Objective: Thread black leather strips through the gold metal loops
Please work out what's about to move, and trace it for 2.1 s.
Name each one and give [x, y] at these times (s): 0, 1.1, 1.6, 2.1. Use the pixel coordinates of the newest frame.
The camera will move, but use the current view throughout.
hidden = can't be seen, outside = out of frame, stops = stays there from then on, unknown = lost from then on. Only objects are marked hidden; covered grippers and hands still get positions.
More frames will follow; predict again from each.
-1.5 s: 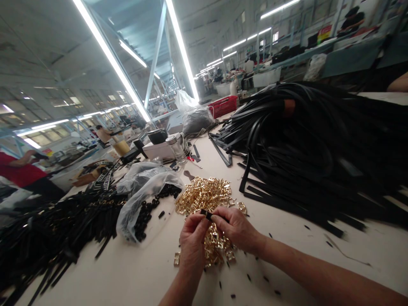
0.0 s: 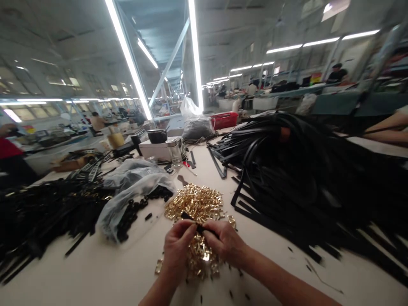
black leather strip: [196, 226] [192, 226] [196, 231] [201, 237]

